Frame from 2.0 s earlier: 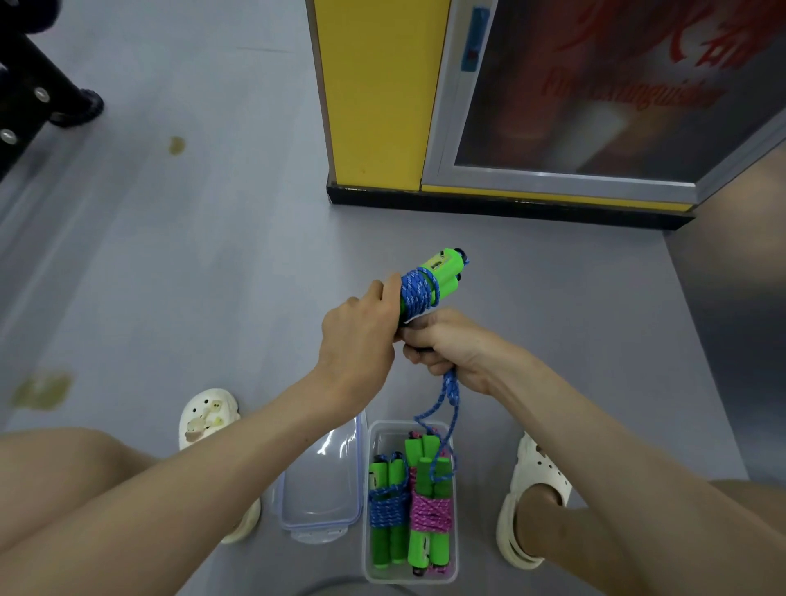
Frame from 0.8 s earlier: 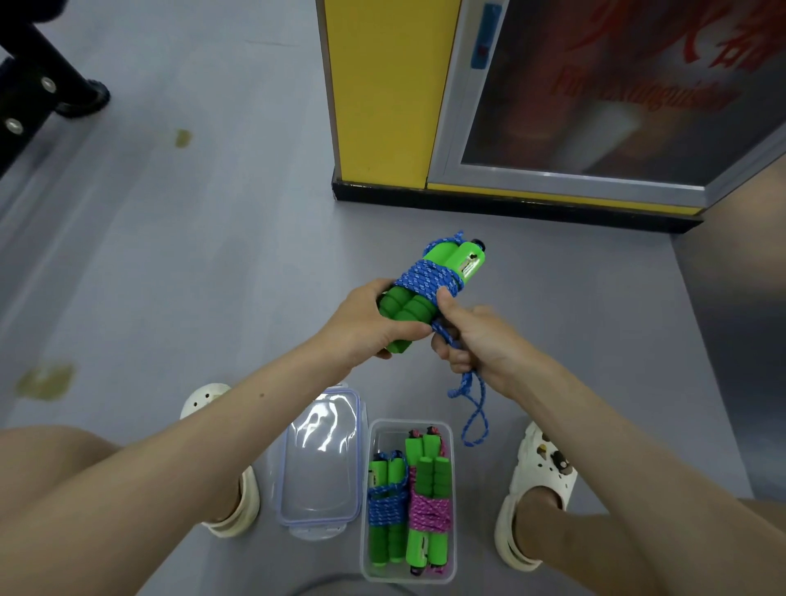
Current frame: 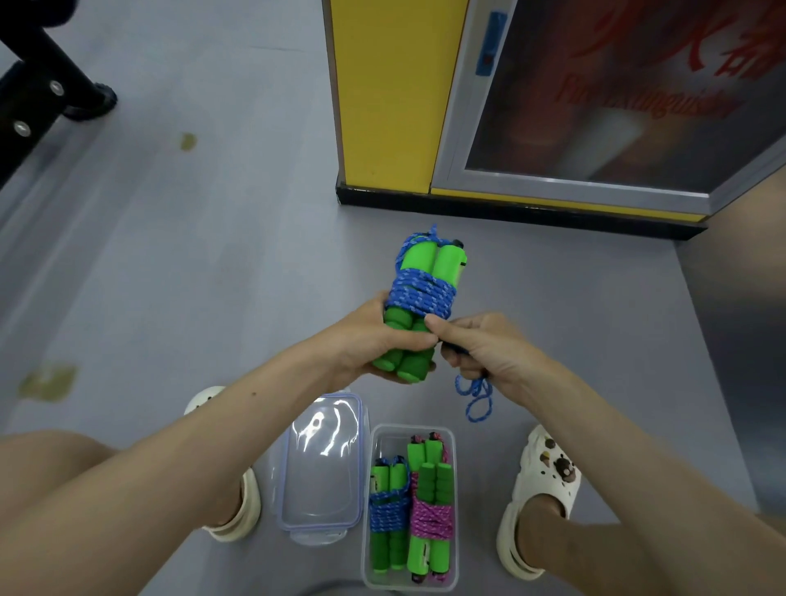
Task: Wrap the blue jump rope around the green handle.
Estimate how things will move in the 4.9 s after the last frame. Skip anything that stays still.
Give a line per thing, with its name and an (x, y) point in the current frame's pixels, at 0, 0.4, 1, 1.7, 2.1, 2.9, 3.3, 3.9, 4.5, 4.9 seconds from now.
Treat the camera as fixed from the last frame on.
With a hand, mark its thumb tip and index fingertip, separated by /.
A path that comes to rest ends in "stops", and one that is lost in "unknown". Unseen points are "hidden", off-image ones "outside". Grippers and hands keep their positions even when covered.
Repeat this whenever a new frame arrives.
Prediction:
blue jump rope with green handles: (420, 299) (425, 309) (420, 301) (428, 301) (422, 302) (445, 293) (441, 294) (422, 293) (430, 301) (434, 303)
left hand: (438, 339)/(423, 309) (425, 352)/(403, 313) (393, 329)/(387, 299) (396, 338)/(395, 305) (403, 333)/(390, 300) (392, 357)/(404, 292) (438, 314)/(425, 309) (422, 334)/(403, 299) (405, 322)/(403, 287) (394, 356)/(403, 298)
right hand: (422, 316)/(438, 348) (416, 355)/(425, 366) (417, 367)/(404, 368) (428, 375)/(403, 372) (410, 346)/(399, 360) (423, 289)/(430, 338) (440, 295)/(438, 336) (416, 329)/(421, 356) (421, 334)/(412, 364) (406, 328)/(410, 355)

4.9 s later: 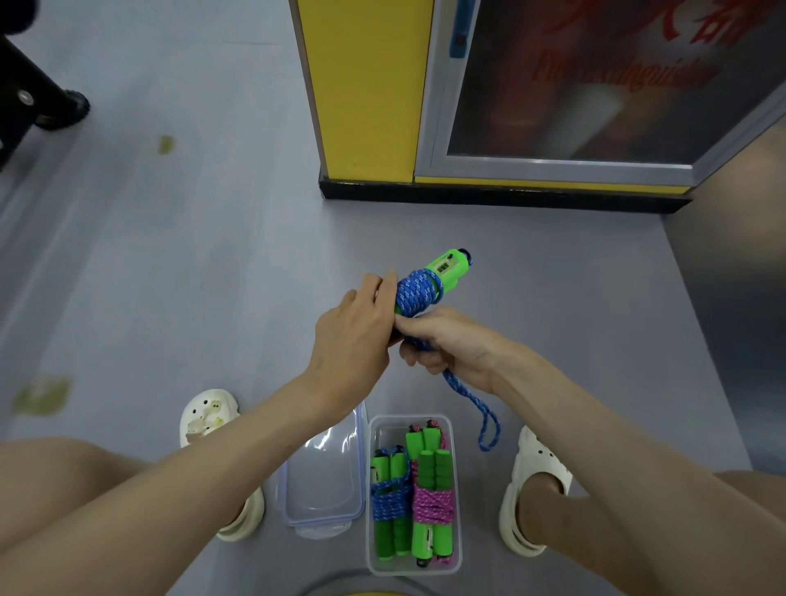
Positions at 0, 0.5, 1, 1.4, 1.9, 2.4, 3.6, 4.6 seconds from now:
blue jump rope with green handles: (418, 291) (438, 284) (414, 290) (406, 297) (413, 299) (429, 301) (403, 305) (394, 309)
left hand: (381, 346)/(386, 288) (414, 350)/(420, 281) (412, 346)/(400, 302) (388, 344)/(380, 284) (342, 342)/(379, 279) (372, 315)/(409, 277) (404, 337)/(384, 276) (418, 323)/(398, 305)
right hand: (390, 317)/(395, 344) (419, 280)/(414, 327) (404, 297)/(401, 340) (427, 325)/(421, 353) (425, 273)/(405, 338) (435, 265)/(415, 332) (411, 304)/(412, 329) (408, 296)/(420, 335)

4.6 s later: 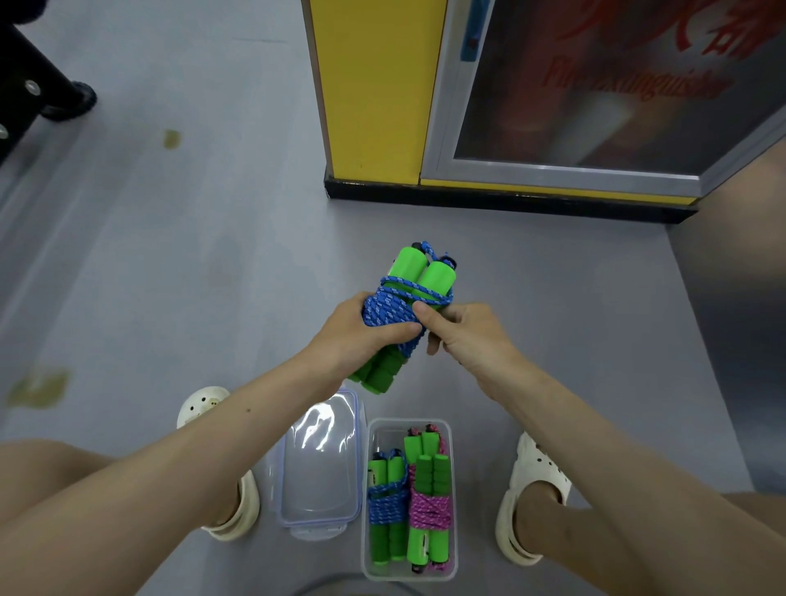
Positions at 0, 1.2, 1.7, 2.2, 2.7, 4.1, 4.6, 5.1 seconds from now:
blue jump rope with green handles: (399, 313) (390, 312) (399, 318) (396, 321) (389, 328) (396, 321) (396, 336) (396, 334)
left hand: (422, 328)/(402, 309) (417, 319)/(396, 307) (400, 301)/(399, 305) (389, 317)/(403, 306) (394, 319)/(393, 312) (397, 301)/(398, 303) (392, 314)/(390, 327) (392, 315)/(394, 313)
right hand: (414, 300)/(425, 341) (426, 317)/(419, 312) (415, 305)/(418, 303) (411, 310)/(412, 308) (402, 316)/(401, 317) (412, 316)/(411, 313) (406, 337)/(404, 336) (392, 339)/(405, 336)

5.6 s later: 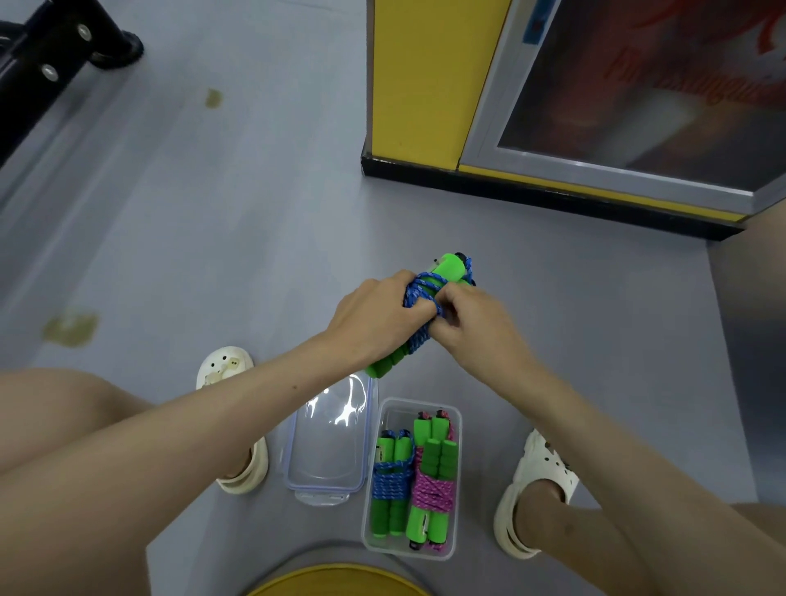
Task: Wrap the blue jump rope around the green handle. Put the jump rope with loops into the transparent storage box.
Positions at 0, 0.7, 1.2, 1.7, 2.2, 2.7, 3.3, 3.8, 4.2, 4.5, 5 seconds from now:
blue jump rope with green handles: (424, 310) (430, 320) (433, 308) (423, 301) (417, 306) (428, 294) (478, 381) (431, 425) (415, 455) (422, 434) (401, 446)
left hand: (430, 296)/(422, 291) (441, 298)/(424, 308) (441, 278)/(429, 288) (421, 276)/(426, 297) (414, 282)/(419, 304) (418, 261)/(428, 289) (471, 350)/(480, 371) (418, 406)/(436, 433) (413, 462)/(405, 434) (406, 451)/(403, 418) (395, 460)/(389, 424)
right hand: (433, 318)/(438, 318) (451, 318)/(469, 331) (443, 295)/(463, 316) (440, 294)/(447, 314) (435, 305)/(441, 331) (471, 265)/(436, 309) (486, 402)/(466, 368) (434, 436)/(427, 418) (438, 419)/(428, 430) (431, 421)/(420, 430) (405, 477)/(411, 450)

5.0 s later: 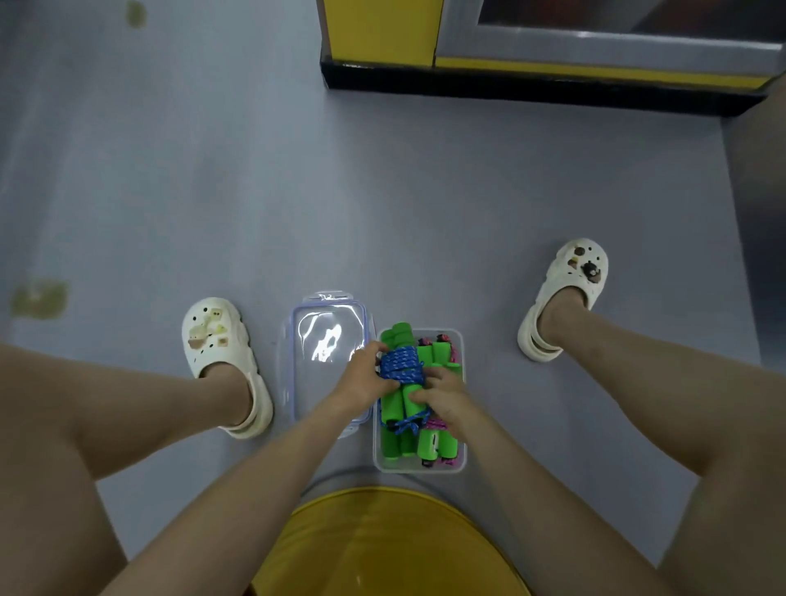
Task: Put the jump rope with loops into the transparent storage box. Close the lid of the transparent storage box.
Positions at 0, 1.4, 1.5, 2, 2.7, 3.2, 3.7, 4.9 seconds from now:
blue jump rope with green handles: (403, 374) (397, 378) (394, 375) (442, 327) (442, 360) (441, 359) (453, 354) (446, 356)
transparent storage box: (420, 401) (416, 398) (417, 394) (432, 307) (427, 350) stops
clear box lid with blue rim: (329, 364) (329, 364) (329, 364) (329, 364) (329, 364) (329, 364) (315, 350) (387, 311)
left hand: (398, 387)/(388, 354) (409, 332)/(397, 323) (393, 319)/(388, 316) (410, 348)/(407, 359) (393, 379)/(380, 353) (411, 373)/(417, 329) (321, 366)/(303, 356) (389, 328)/(380, 319)
right hand: (410, 402)/(413, 376) (437, 410)/(441, 415) (438, 406)/(439, 404) (435, 369)/(461, 358) (437, 378)/(449, 321) (434, 380)/(444, 316) (410, 379)/(427, 318) (365, 293)/(364, 315)

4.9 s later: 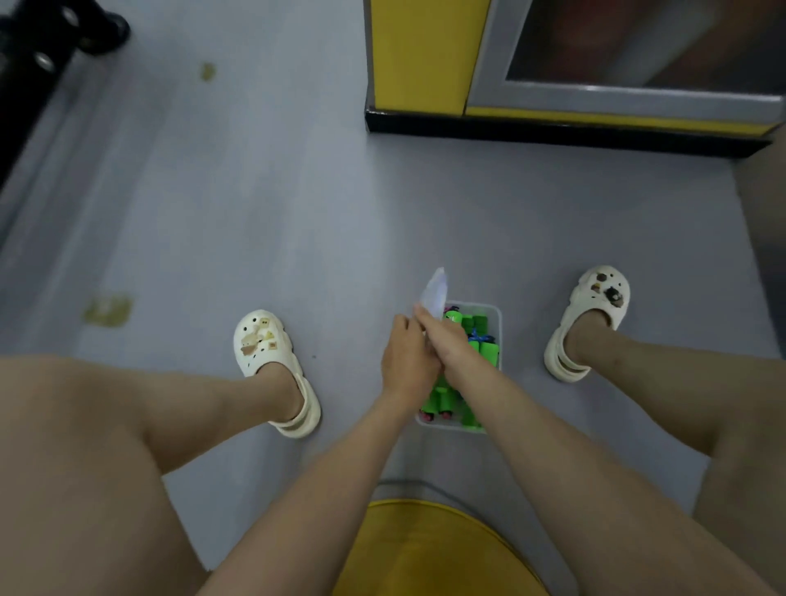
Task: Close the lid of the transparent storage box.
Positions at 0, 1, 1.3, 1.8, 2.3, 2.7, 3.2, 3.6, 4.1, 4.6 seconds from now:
clear box lid with blue rim: (430, 322) (469, 353) (469, 349) (472, 346) stops
left hand: (432, 337)/(423, 330) (426, 308)/(427, 307) (434, 312)/(431, 304) (430, 305)/(423, 300) (429, 305)/(422, 301) (428, 307)/(425, 297) (427, 306)/(441, 293) (440, 302)/(445, 296) stops
right hand: (411, 305)/(407, 326) (489, 330)/(505, 322) (498, 326)/(505, 318) (495, 314)/(498, 306) (501, 310)/(502, 307) (499, 312)/(503, 302) (453, 328)/(475, 298) (451, 328)/(473, 301) (452, 326)/(473, 302) (453, 327)/(484, 292)

